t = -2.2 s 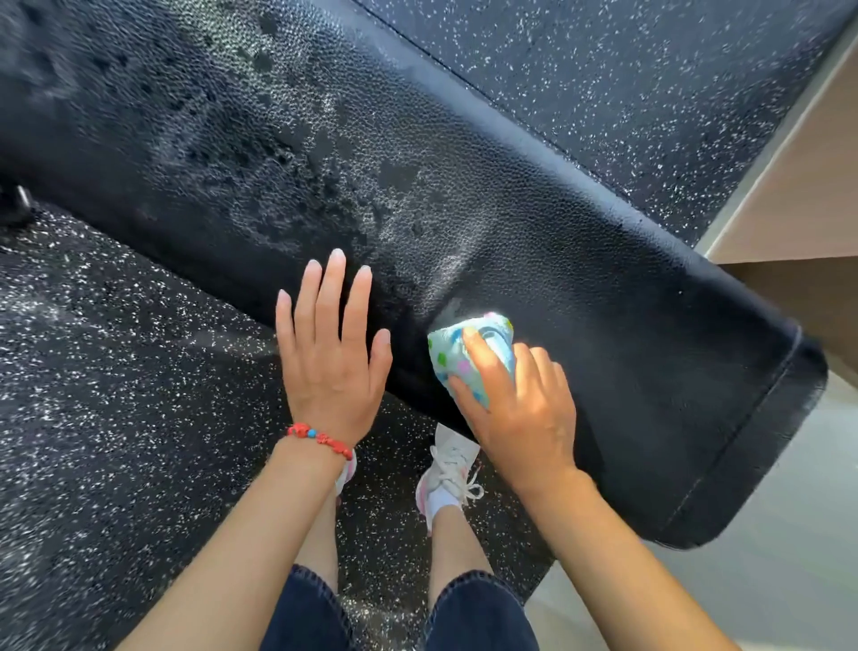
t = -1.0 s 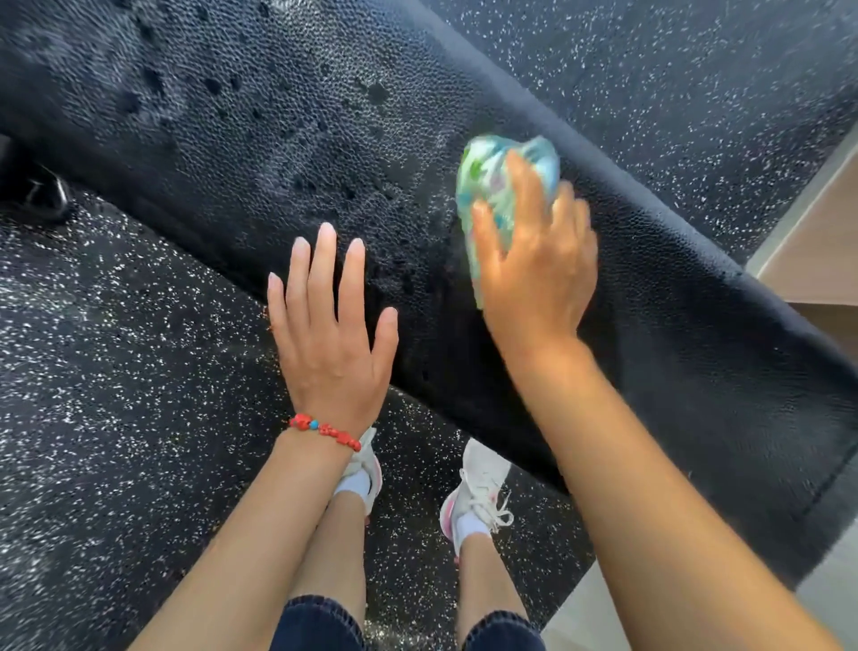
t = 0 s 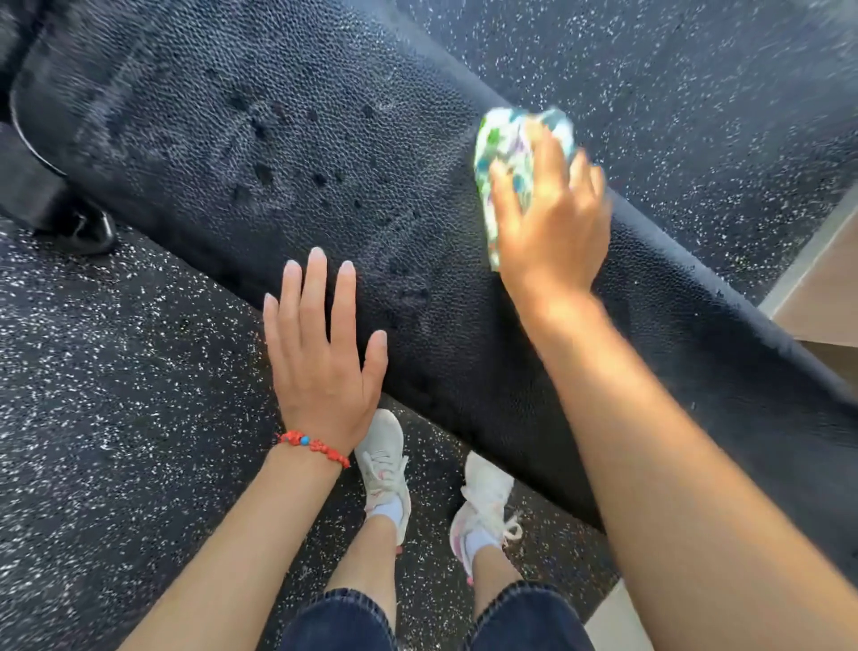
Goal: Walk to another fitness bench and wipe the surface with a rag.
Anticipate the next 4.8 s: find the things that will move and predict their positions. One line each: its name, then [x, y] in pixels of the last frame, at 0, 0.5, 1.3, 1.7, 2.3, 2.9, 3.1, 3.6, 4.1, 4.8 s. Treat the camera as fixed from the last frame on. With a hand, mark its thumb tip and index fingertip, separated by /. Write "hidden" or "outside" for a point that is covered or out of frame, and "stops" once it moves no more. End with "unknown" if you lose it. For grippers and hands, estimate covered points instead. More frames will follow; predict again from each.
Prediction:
light blue patterned rag: [517, 164] [439, 220] [382, 72] [311, 113] [244, 47] outside outside [25, 75] outside outside
left hand: [374, 316]/[340, 261] [319, 291]/[290, 237] [295, 263]/[251, 210] [195, 209]/[140, 162] [160, 186]/[113, 136] [82, 150]/[42, 102] [66, 146]/[34, 100] outside outside outside
right hand: [503, 162]/[537, 132] [429, 219]/[447, 186] [358, 90]/[377, 41] [296, 116]/[311, 74] [219, 52]/[246, 12] outside outside outside/[29, 46] outside outside

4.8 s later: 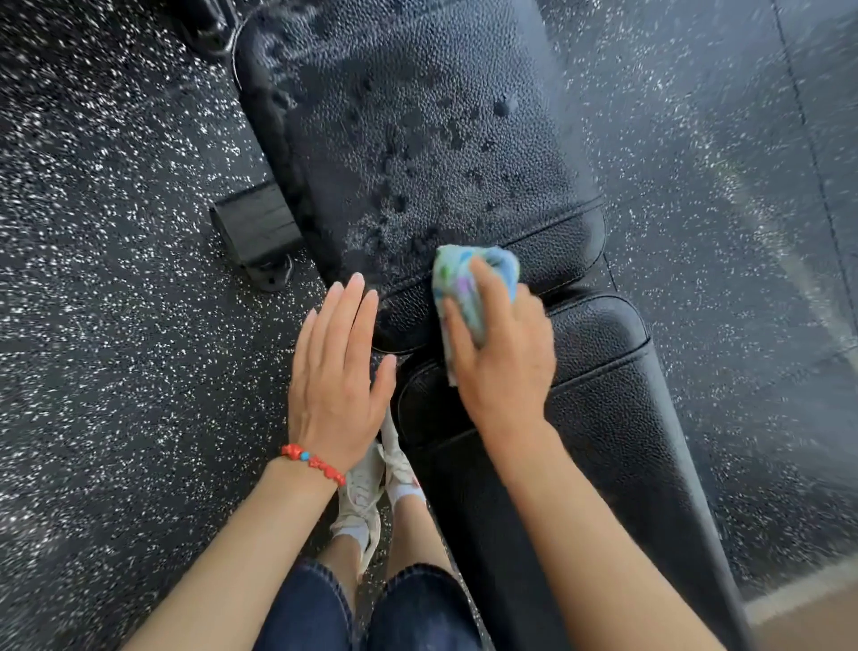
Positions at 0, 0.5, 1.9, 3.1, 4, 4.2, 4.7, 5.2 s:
light blue patterned rag: [471, 291] [444, 218] [420, 102] outside [479, 248] [485, 298] [596, 393] hidden
left hand: [384, 345]/[365, 290] [353, 260]/[327, 204] [299, 195]/[271, 133] [298, 192]/[269, 130] [288, 232]/[279, 161] [274, 266]/[258, 187] [149, 435]/[32, 239] unknown
right hand: [447, 295]/[473, 269] [415, 234]/[444, 206] [397, 92]/[437, 65] outside [461, 230]/[500, 208] [474, 271]/[514, 244] [548, 347]/[641, 225] unknown

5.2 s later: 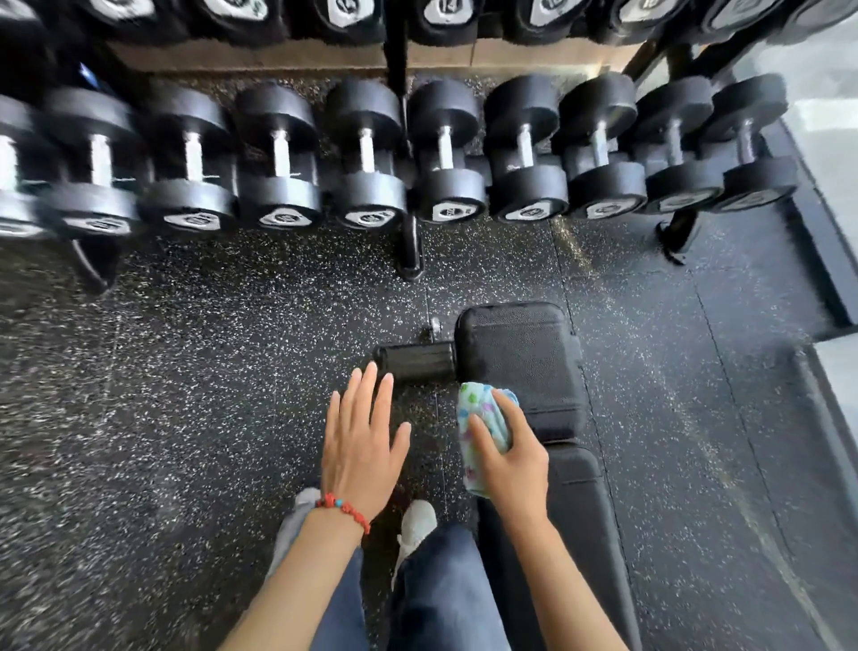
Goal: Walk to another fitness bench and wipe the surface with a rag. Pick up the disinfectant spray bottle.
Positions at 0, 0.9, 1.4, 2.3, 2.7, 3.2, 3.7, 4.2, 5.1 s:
light blue patterned rag: [484, 430] outside outside outside outside outside outside outside outside
left hand: [404, 421]/[385, 382] outside outside outside outside outside outside outside outside
right hand: [470, 420]/[488, 394] outside outside outside outside outside outside outside outside

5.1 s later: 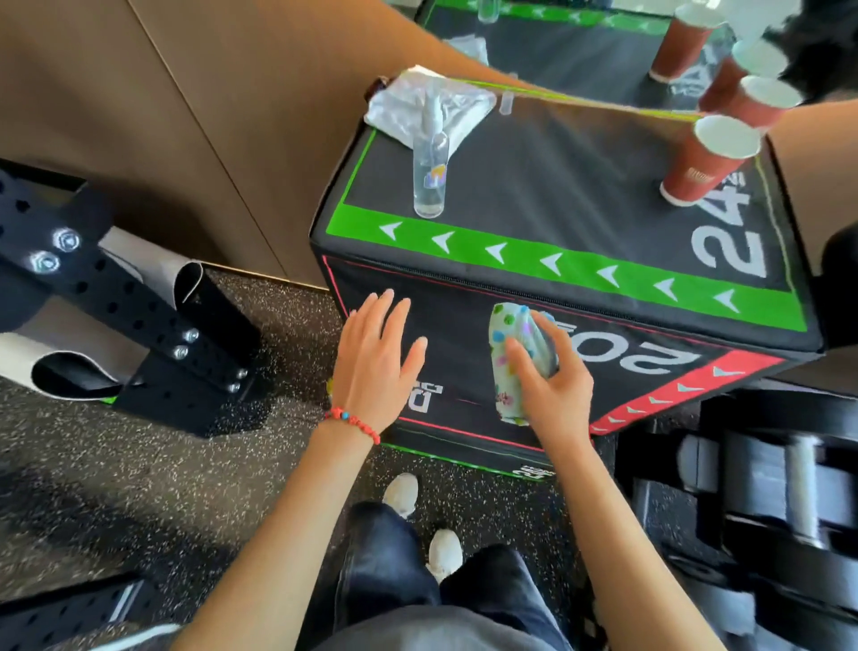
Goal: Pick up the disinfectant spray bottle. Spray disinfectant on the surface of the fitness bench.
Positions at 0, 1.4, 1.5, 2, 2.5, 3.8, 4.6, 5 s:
light blue patterned rag: [519, 358] [577, 302] [603, 334] [772, 649] outside outside outside outside
clear disinfectant spray bottle: [430, 158] [491, 205] [519, 233] [672, 500] outside outside outside outside
left hand: [416, 340]/[400, 306] [515, 172]/[503, 173] [546, 201]/[536, 204] [756, 481]/[713, 500] outside unknown
right hand: [509, 341]/[527, 314] [575, 288]/[607, 270] [602, 319]/[637, 304] [779, 622]/[845, 639] outside outside outside outside

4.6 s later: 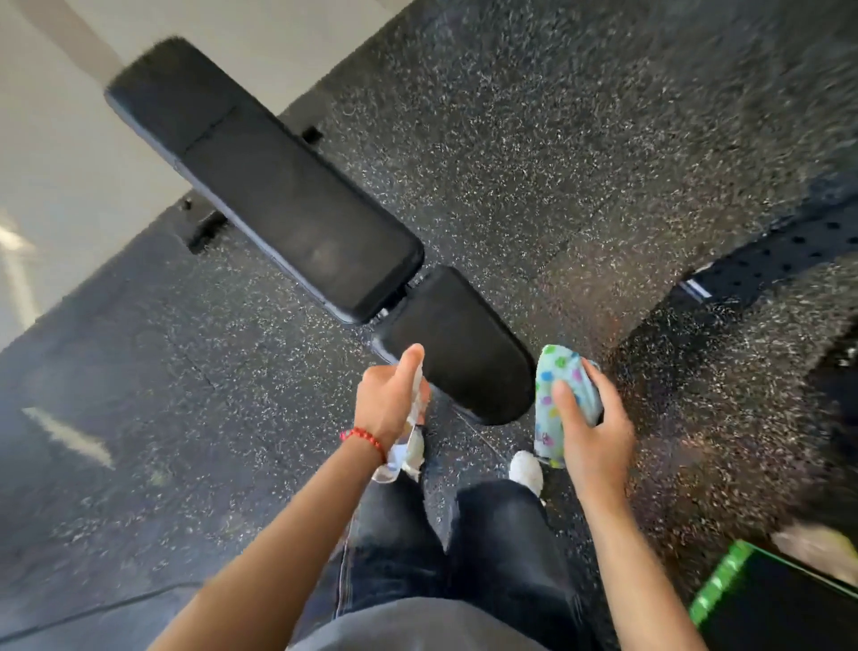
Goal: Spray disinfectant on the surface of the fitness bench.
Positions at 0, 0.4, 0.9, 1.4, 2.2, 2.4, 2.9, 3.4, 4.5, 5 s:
light blue patterned rag: [563, 399] [553, 407] [570, 418] [553, 421] [349, 302] [326, 266] [326, 187] [248, 139] [124, 22] outside
clear disinfectant spray bottle: [404, 427] [393, 437] [393, 442] [412, 453] [186, 314] [171, 290] [178, 242] [104, 178] [1, 86] outside
left hand: [419, 346]/[428, 399] [411, 369]/[413, 417] [402, 372]/[412, 419] [434, 385]/[439, 434] [206, 247]/[211, 291] [181, 228]/[203, 270] [179, 179]/[200, 223] [115, 130]/[124, 160] outside/[16, 70] outside
right hand: [557, 383]/[578, 360] [551, 388]/[574, 371] [566, 399]/[588, 379] [549, 403]/[572, 381] [346, 283]/[374, 269] [321, 246]/[349, 232] [320, 171]/[342, 156] [245, 128]/[262, 108] [114, 9]/outside outside

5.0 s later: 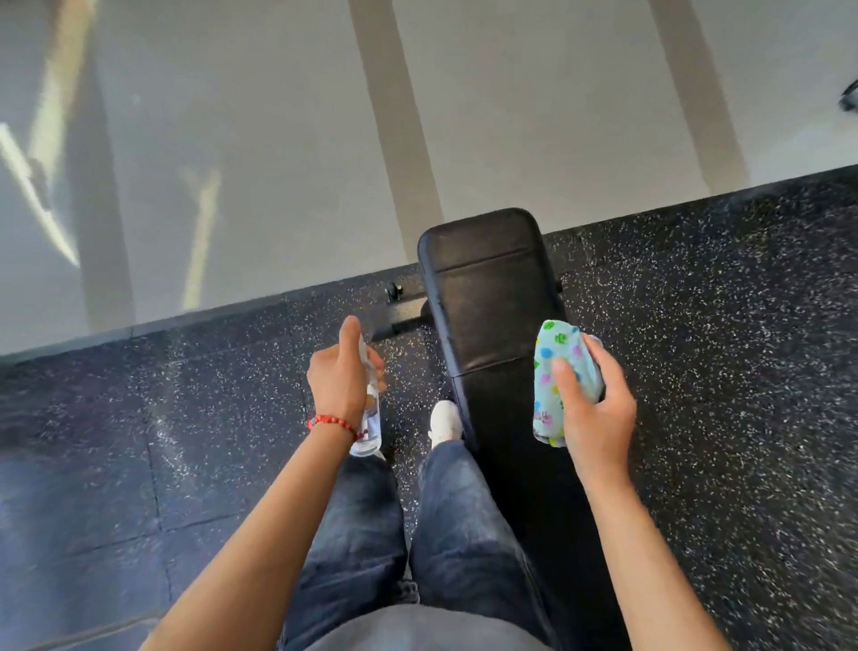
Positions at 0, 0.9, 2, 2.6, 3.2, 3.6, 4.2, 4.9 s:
light blue patterned rag: [563, 377] [61, 332] outside outside outside outside outside outside
clear disinfectant spray bottle: [369, 401] outside outside outside outside outside outside outside
left hand: [346, 315]/[382, 364] outside outside outside outside outside outside outside
right hand: [557, 361]/[579, 334] [39, 328]/[36, 291] outside outside outside outside outside outside

